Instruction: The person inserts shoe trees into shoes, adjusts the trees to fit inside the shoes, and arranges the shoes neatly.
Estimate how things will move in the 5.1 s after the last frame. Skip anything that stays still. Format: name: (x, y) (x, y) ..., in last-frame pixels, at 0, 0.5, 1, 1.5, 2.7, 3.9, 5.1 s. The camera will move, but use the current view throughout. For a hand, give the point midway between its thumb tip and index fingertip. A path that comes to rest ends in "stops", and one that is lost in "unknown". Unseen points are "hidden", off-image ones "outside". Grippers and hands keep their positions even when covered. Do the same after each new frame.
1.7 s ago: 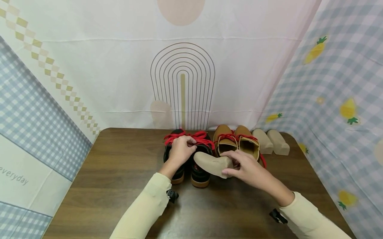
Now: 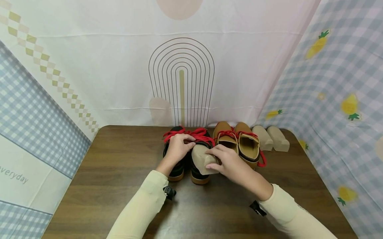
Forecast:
beige foam shoe tree: (203, 159) (203, 158) (202, 156) (201, 155) stops
right hand: (207, 159) (206, 155) (203, 154) (200, 152) (202, 148) (204, 148) (201, 147)

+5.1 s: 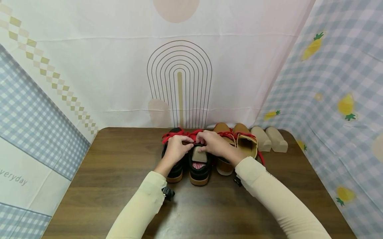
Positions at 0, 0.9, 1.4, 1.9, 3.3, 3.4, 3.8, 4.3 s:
beige foam shoe tree: (199, 154) (199, 154) (199, 154) (198, 154) (198, 154) (198, 154) (196, 152) (191, 150)
black right shoe with red laces: (199, 157) (200, 158) (200, 158) (200, 158) (198, 157) (198, 157) (196, 156) (191, 153)
left hand: (195, 143) (195, 143) (193, 143) (183, 143) (167, 155) (166, 155) (166, 154) (162, 152)
right hand: (199, 148) (202, 147) (204, 147) (210, 157) (207, 157) (207, 157) (204, 155) (199, 153)

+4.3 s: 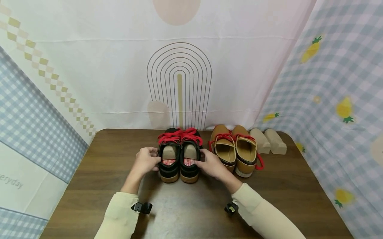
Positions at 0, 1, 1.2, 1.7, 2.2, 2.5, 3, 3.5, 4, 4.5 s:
beige foam shoe tree: (190, 152) (176, 147) (175, 147) stops
black left shoe with red laces: (169, 155) (155, 152) (153, 151) (151, 150) stops
black right shoe with red laces: (190, 155) (176, 151) (175, 151) stops
left hand: (161, 154) (147, 150) (144, 150) (142, 148) (140, 141) (144, 135) (160, 138) (178, 148) (193, 155) (203, 154)
right hand: (198, 155) (184, 150) (183, 150) (180, 149) (185, 148) (190, 146) (203, 145) (221, 149) (236, 148) (236, 150)

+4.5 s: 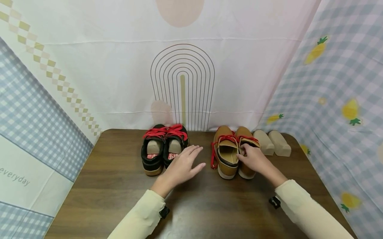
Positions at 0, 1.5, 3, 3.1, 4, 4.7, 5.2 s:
tan left shoe with red laces: (226, 153) (215, 160) (211, 163) (211, 163) (207, 163) stops
tan right shoe with red laces: (247, 151) (236, 159) (233, 161) stops
left hand: (205, 155) (204, 152) (206, 149) (206, 149) (201, 148) stops
right hand: (239, 151) (227, 159) (257, 142) (261, 142) (271, 144) stops

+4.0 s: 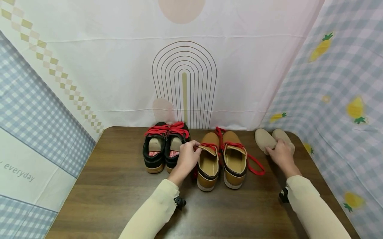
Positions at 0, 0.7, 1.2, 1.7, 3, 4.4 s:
beige foam shoe tree: (265, 141) (264, 142) (263, 143) (262, 145) (245, 153) (220, 168)
right hand: (274, 143) (273, 145) (272, 145) (273, 147) (258, 154) (233, 167)

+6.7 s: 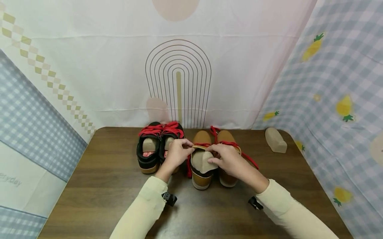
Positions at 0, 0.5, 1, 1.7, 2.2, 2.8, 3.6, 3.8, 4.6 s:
right hand: (208, 157) (206, 157) (208, 154) (204, 151) (202, 152) (202, 152) (202, 151) (203, 151) (206, 152)

